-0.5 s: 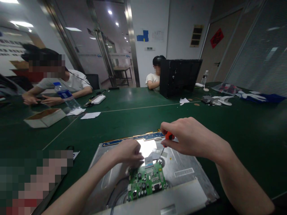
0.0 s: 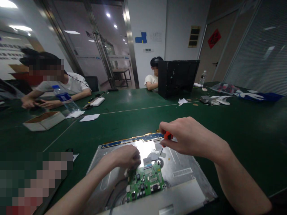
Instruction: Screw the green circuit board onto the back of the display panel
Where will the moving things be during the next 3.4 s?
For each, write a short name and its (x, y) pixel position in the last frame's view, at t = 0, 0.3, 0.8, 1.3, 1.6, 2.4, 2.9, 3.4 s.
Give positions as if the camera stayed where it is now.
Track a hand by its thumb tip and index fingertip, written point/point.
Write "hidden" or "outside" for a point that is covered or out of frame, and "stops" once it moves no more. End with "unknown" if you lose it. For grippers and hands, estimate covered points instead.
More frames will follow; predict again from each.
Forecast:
left hand: (135, 163)/(133, 168) (137, 157)/(133, 161) (152, 180)/(152, 184) (158, 174)/(157, 180) (158, 180)/(157, 186) (156, 190)/(161, 193) (163, 186)/(162, 188) (164, 190)/(162, 184)

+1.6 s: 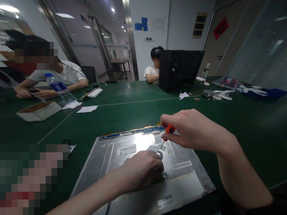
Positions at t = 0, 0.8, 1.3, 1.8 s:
left hand: (157, 173)/(156, 179) (155, 182)/(160, 185) (161, 179)/(161, 180) (163, 183)/(160, 177)

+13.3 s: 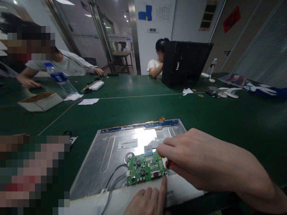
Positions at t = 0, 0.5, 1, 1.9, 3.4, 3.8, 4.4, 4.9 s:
right hand: (175, 163)/(172, 165) (176, 167)/(172, 166) (175, 169)/(169, 168) (170, 166)/(170, 164) (174, 169)/(170, 169) (171, 170)/(169, 167) stops

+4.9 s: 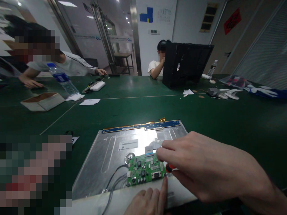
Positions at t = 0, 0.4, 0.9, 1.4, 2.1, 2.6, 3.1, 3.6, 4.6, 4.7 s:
right hand: (174, 171)/(170, 170) (171, 171)/(170, 167) (170, 169)/(170, 166) (171, 167)/(170, 165) (171, 167)/(169, 167) (170, 167)/(169, 169) (170, 174)/(171, 169) (170, 170)/(170, 168) (170, 165)/(171, 163) (171, 168)/(171, 163)

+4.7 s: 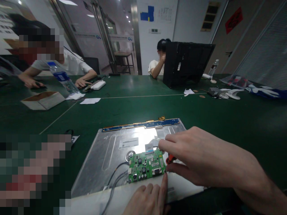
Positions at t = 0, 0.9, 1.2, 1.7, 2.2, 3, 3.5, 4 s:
orange-handled screwdriver: (170, 159) (169, 162) (170, 163) (170, 162) (170, 162) (169, 165) (169, 164) (170, 161)
right hand: (171, 164)/(171, 159) (172, 165)/(171, 164) (171, 168)/(169, 162) (169, 167)/(169, 162) (169, 167)/(170, 163) (177, 169)/(171, 168) (174, 169)/(171, 167) (172, 161)/(171, 162)

